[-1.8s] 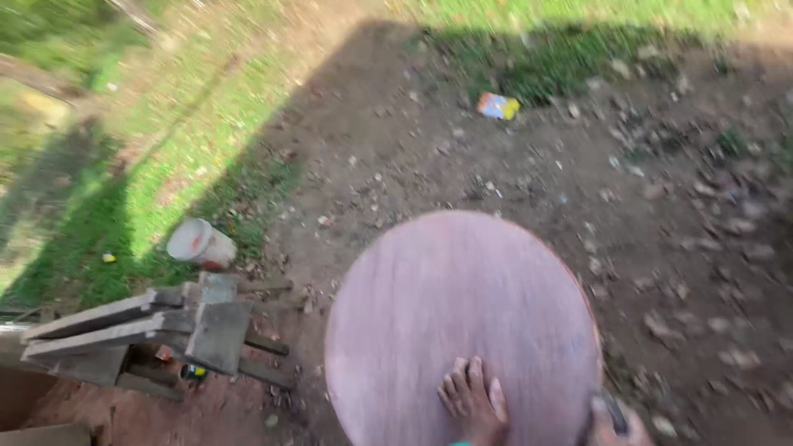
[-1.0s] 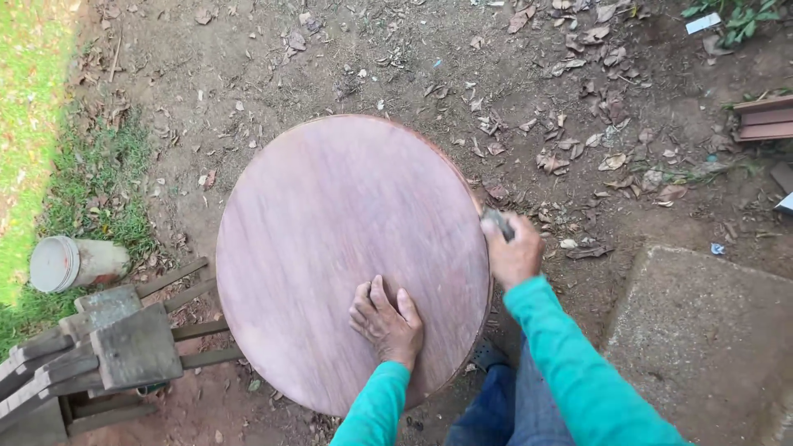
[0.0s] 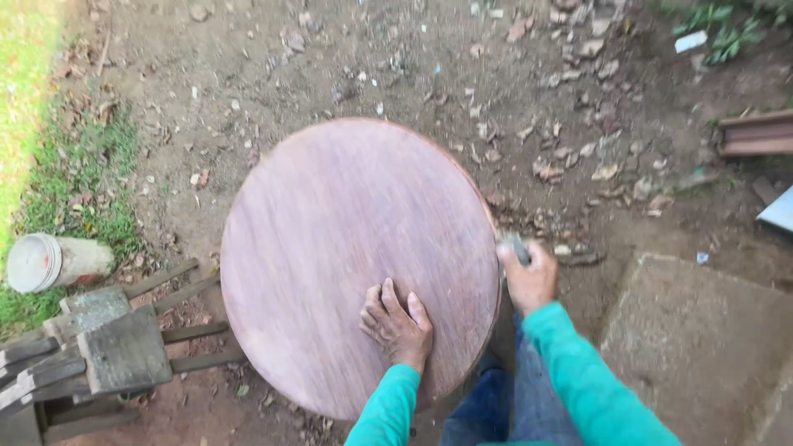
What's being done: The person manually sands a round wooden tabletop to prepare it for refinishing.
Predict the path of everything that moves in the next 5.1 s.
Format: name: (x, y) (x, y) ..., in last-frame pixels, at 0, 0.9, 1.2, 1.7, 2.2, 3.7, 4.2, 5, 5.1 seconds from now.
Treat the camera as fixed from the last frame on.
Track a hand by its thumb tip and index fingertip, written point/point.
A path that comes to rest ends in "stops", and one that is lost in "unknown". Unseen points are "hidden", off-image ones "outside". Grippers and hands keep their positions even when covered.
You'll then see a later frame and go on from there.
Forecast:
folded gray sandpaper pad: (517, 250) (459, 158) (491, 198) (472, 162) (473, 170) (453, 156) (445, 146) (386, 130) (425, 141)
left hand: (413, 297)/(388, 281) (402, 264)/(358, 274) (403, 265)/(357, 273) (409, 259)/(363, 265) (405, 264)/(359, 270) (405, 266)/(360, 272) (402, 266)/(358, 272) (404, 256)/(363, 260) (402, 255)/(362, 260)
right hand: (504, 249)/(510, 251) (455, 168)/(468, 171) (471, 194)/(482, 198) (453, 166)/(461, 166) (458, 175)/(466, 178) (457, 169)/(472, 168) (438, 153)/(450, 147) (397, 142)/(405, 137) (418, 150)/(427, 147)

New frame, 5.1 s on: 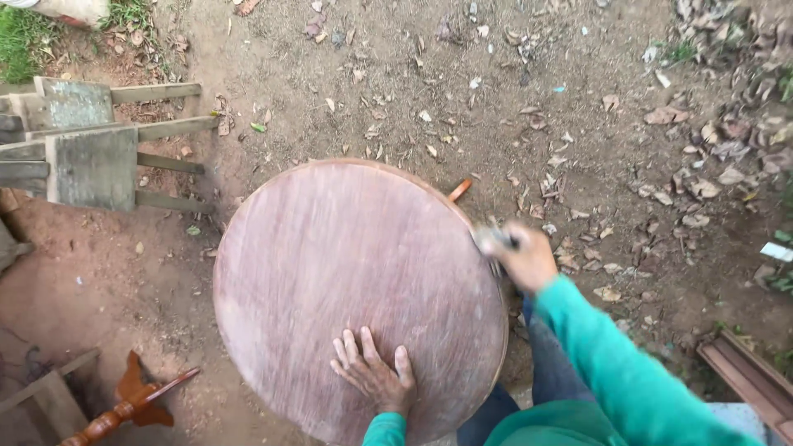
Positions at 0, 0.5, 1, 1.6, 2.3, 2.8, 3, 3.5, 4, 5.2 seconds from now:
folded gray sandpaper pad: (493, 238) (508, 251) (495, 224) (447, 177) (413, 151) (424, 161) (484, 194) (495, 212) (501, 213) (374, 154)
right hand: (481, 243)/(491, 242) (492, 253)/(491, 244) (473, 216)/(488, 214) (435, 181)/(454, 177) (414, 162)/(424, 155) (431, 178)/(437, 173) (469, 203)/(474, 199) (475, 213)/(484, 209) (483, 223)/(493, 224) (373, 158)/(377, 151)

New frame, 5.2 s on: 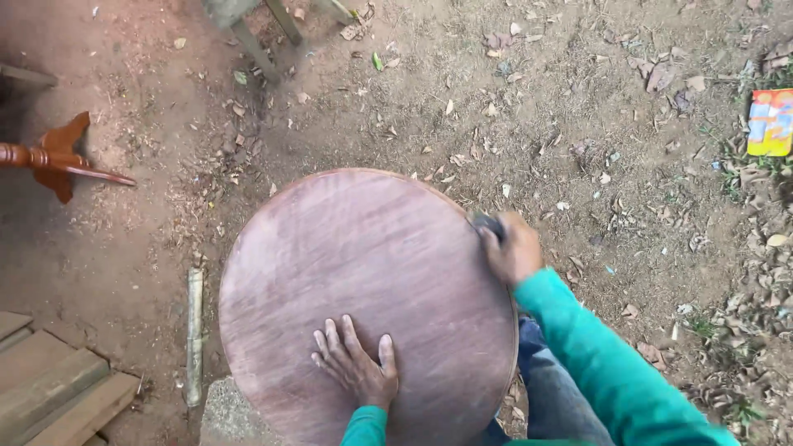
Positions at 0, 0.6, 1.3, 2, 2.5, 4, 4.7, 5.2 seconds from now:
folded gray sandpaper pad: (487, 225) (462, 192) (510, 238) (460, 192) (448, 178) (454, 162) (411, 144) (412, 152)
right hand: (484, 228)/(491, 225) (470, 208)/(480, 205) (496, 241)/(504, 241) (460, 201)/(472, 202) (459, 194)/(465, 194) (444, 168)/(447, 154) (412, 152)/(425, 140) (419, 157)/(420, 150)

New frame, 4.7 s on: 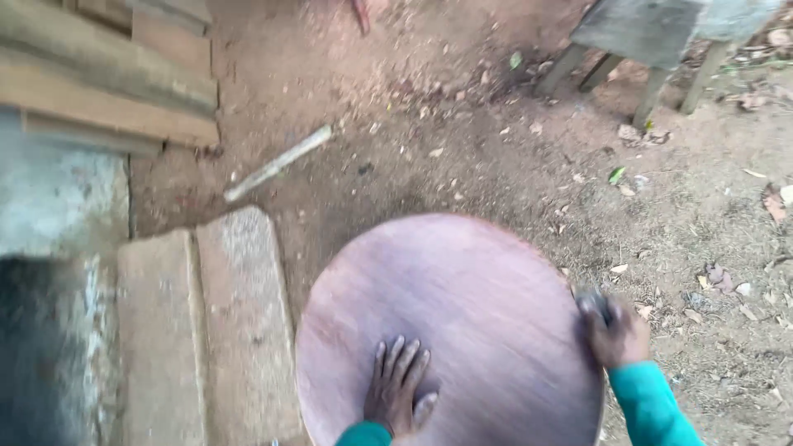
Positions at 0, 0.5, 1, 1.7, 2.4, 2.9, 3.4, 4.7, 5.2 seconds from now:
folded gray sandpaper pad: (595, 305) (590, 312) (573, 303) (618, 405) (617, 387) (613, 393) (568, 287) (550, 266) (554, 267)
left hand: (434, 401)/(425, 357) (432, 396)/(426, 354) (427, 395)/(419, 354) (433, 390)/(424, 350) (432, 391)/(423, 350) (438, 354)/(411, 321) (425, 339)/(384, 320) (427, 339)/(388, 318) (429, 337)/(390, 316)
right hand: (591, 313)/(606, 313) (591, 323)/(597, 318) (573, 316)/(581, 323) (605, 395)/(608, 396) (600, 372)/(604, 370) (603, 383)/(614, 388) (563, 289)/(568, 285) (549, 277)/(552, 274) (562, 279)/(565, 272)

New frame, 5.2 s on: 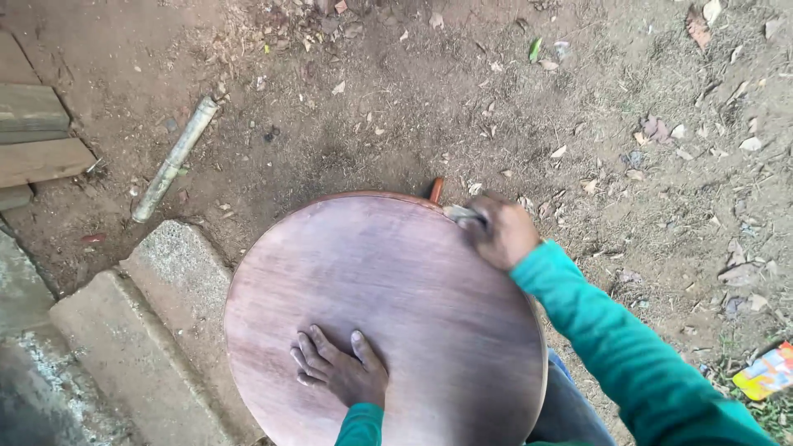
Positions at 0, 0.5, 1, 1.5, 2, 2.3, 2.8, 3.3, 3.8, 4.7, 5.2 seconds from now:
folded gray sandpaper pad: (465, 217) (439, 208) (435, 211) (494, 248) (466, 207) (439, 192) (517, 257) (556, 287) (545, 278) (494, 233) (483, 209)
right hand: (476, 228)/(477, 218) (450, 219)/(446, 203) (451, 226)/(446, 204) (494, 253)/(496, 247) (467, 217)/(473, 217) (447, 205)/(445, 196) (510, 259)/(504, 252) (539, 301)/(538, 294) (543, 300)/(540, 290) (493, 237)/(496, 230) (484, 215)/(484, 206)

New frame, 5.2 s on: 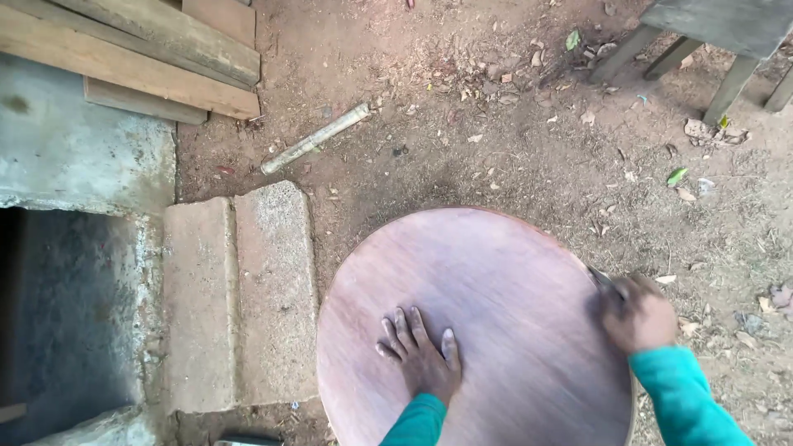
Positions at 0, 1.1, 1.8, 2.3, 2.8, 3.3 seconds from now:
folded gray sandpaper pad: (606, 286) (551, 232) (559, 243) (566, 247) stops
right hand: (606, 291)/(607, 284) (559, 235)/(563, 226) (563, 252)/(570, 248) (572, 259)/(577, 246) (577, 258)/(582, 244) (575, 256)/(580, 240)

